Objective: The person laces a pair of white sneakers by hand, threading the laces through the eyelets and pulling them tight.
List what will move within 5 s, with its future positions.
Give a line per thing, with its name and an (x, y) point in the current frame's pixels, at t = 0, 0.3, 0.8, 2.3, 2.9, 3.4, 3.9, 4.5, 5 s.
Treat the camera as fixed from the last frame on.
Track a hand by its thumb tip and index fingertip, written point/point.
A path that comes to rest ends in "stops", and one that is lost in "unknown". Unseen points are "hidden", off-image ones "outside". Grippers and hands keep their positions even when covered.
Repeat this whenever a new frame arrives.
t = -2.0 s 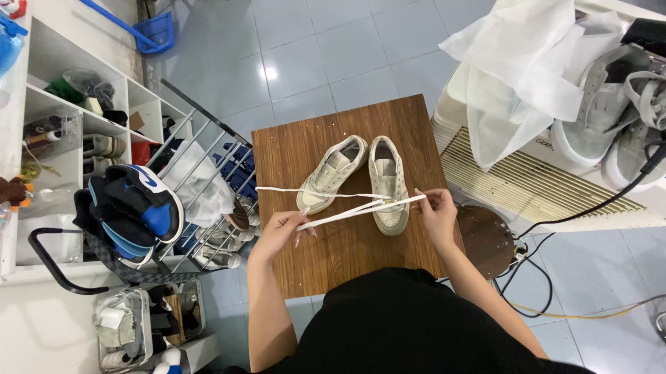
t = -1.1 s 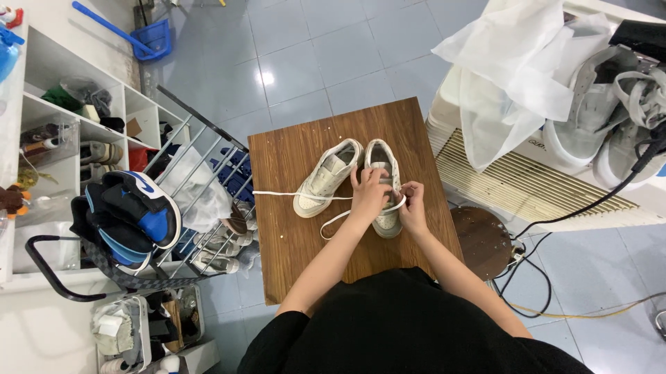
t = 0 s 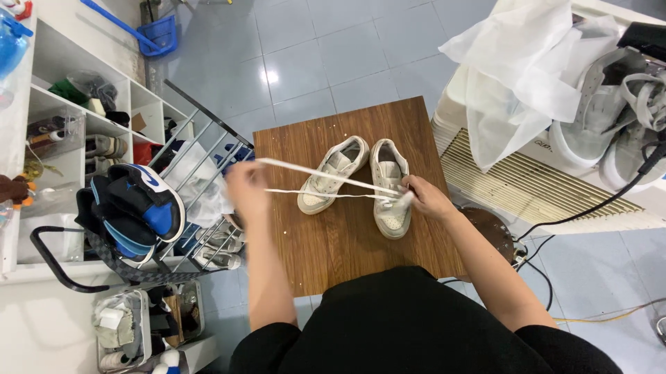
white shoelace: (354, 185) (333, 195) (341, 172) (367, 201) (386, 190) (379, 212) (379, 212) (379, 212) (381, 185)
left hand: (259, 172)/(259, 167) (181, 205)/(179, 211) (193, 170)/(188, 171) (334, 192)/(334, 183) (361, 197)/(363, 195) (366, 198)/(365, 198) (368, 199)/(365, 198) (368, 200)/(365, 201) (377, 192)/(381, 181)
right hand: (407, 192)/(404, 183) (396, 196)/(397, 185) (398, 175)/(402, 169) (375, 205)/(369, 209) (353, 247)/(343, 239) (389, 193)/(388, 187) (385, 200)/(385, 195) (385, 201)/(384, 195) (386, 199)/(387, 190)

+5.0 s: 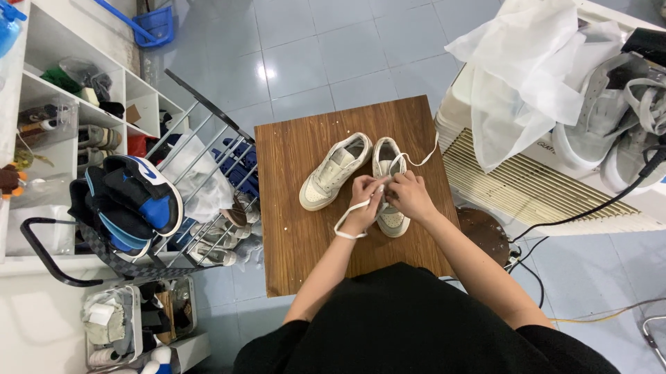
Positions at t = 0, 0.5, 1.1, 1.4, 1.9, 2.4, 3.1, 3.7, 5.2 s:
white shoelace: (385, 185) (390, 192) (416, 186) (419, 189) (422, 191) (401, 195) (394, 202) (382, 195) (411, 194)
left hand: (381, 192)/(385, 181) (376, 191)/(382, 186) (378, 204)/(382, 185) (395, 184)/(385, 178) (392, 178)/(386, 164) (387, 182)/(389, 164) (374, 169)/(378, 168) (255, 171)/(254, 165) (427, 181)/(433, 192)
right hand: (389, 199)/(391, 190) (407, 182)/(407, 181) outside outside/(664, 155) outside (471, 166)/(472, 163) (406, 205)/(408, 200) (406, 204)/(403, 207) (491, 184)/(481, 173)

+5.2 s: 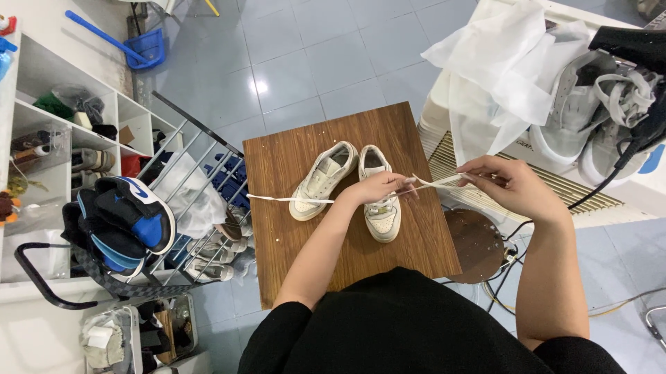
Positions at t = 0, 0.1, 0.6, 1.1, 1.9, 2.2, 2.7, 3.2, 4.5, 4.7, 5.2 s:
white shoelace: (395, 194) (401, 191) (410, 182) (377, 202) (370, 207) (376, 207) (391, 210) (392, 215) (352, 190) (351, 189) (380, 195)
left hand: (411, 181)/(418, 191) (412, 186)/(414, 192) (405, 185)/(410, 190) (357, 207)/(364, 208) (329, 223)/(332, 236) (359, 206)/(357, 204) (386, 196)/(388, 191) (387, 197)/(388, 191) (196, 173)/(193, 176) (196, 176)/(193, 175) (362, 204)/(360, 195)
right hand: (470, 180)/(460, 170) (475, 182)/(466, 171) (483, 165)/(484, 157) (423, 196)/(423, 189) (406, 195)/(407, 194) (403, 194)/(408, 191) (401, 192)/(404, 191) (398, 200)/(405, 190) (393, 199)/(389, 185) (385, 192)/(387, 183) (478, 146)/(469, 146)

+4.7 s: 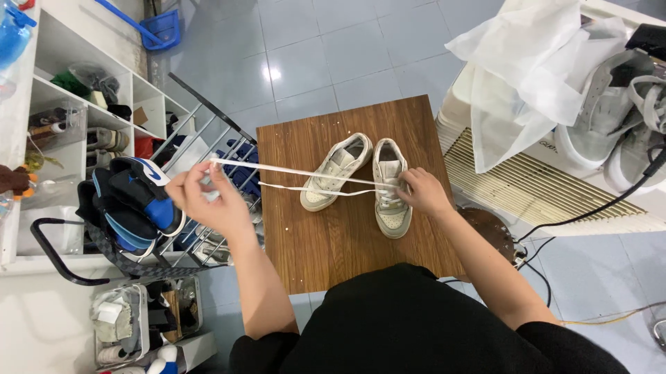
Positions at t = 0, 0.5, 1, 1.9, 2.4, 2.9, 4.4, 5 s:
white shoelace: (364, 184) (392, 192) (377, 193) (392, 196) (386, 201) (380, 203) (396, 191) (408, 185)
left hand: (213, 164)/(210, 163) (374, 201)/(372, 192) (351, 196)/(346, 192) (361, 198)/(363, 184) (367, 194)/(370, 195) (368, 196)/(368, 193) (372, 181)/(384, 178) (387, 175)/(384, 163)
right hand: (398, 189)/(401, 180) (496, 147)/(487, 146) (402, 190)/(402, 173) (368, 231)/(370, 231) (345, 265)/(342, 254) (391, 194)/(392, 190) (466, 142)/(461, 141) (529, 158)/(528, 155)

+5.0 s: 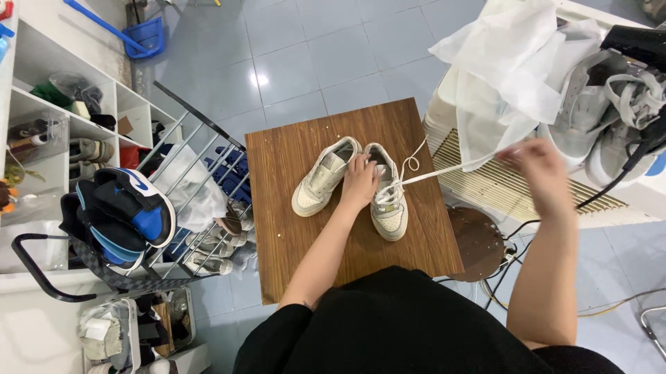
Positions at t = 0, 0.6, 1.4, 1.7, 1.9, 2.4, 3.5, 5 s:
white shoelace: (400, 184) (389, 194) (388, 197) (387, 190) (381, 186) (370, 190) (377, 196) (388, 200)
left hand: (379, 174)/(375, 162) (379, 172)/(374, 165) (382, 183)/(382, 164) (370, 180)/(374, 173) (342, 173)/(350, 171) (271, 177)/(279, 172) (292, 176)/(298, 171) (369, 192)/(368, 188)
right hand: (517, 153)/(515, 151) (376, 213)/(386, 210) (401, 184)/(392, 175) (409, 175)/(399, 171) (405, 186)/(399, 179) (382, 198)/(380, 189) (420, 192)/(424, 205) (417, 189)/(417, 182)

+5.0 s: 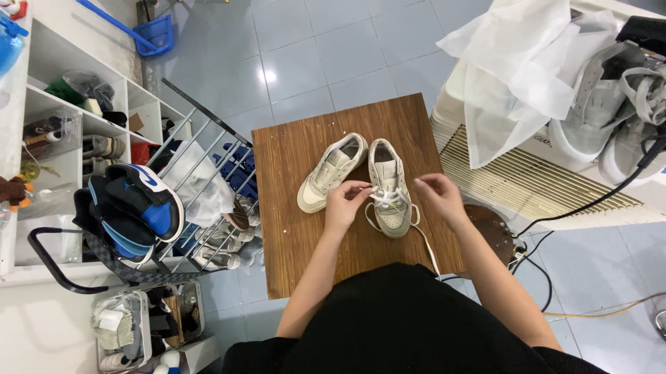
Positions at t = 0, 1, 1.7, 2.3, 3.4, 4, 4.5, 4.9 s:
left hand: (370, 190)/(369, 186) (381, 172)/(378, 165) (378, 169)/(377, 164) (378, 187)/(375, 185) (362, 196)/(361, 185) (319, 171)/(325, 169) (375, 207)/(368, 199) (370, 200)/(363, 182)
right hand: (419, 186)/(419, 179) (401, 192)/(401, 190) (392, 191)/(391, 189) (390, 189)/(392, 187) (406, 186)/(404, 186) (396, 211)/(408, 194) (399, 204)/(406, 196) (397, 200)/(399, 189)

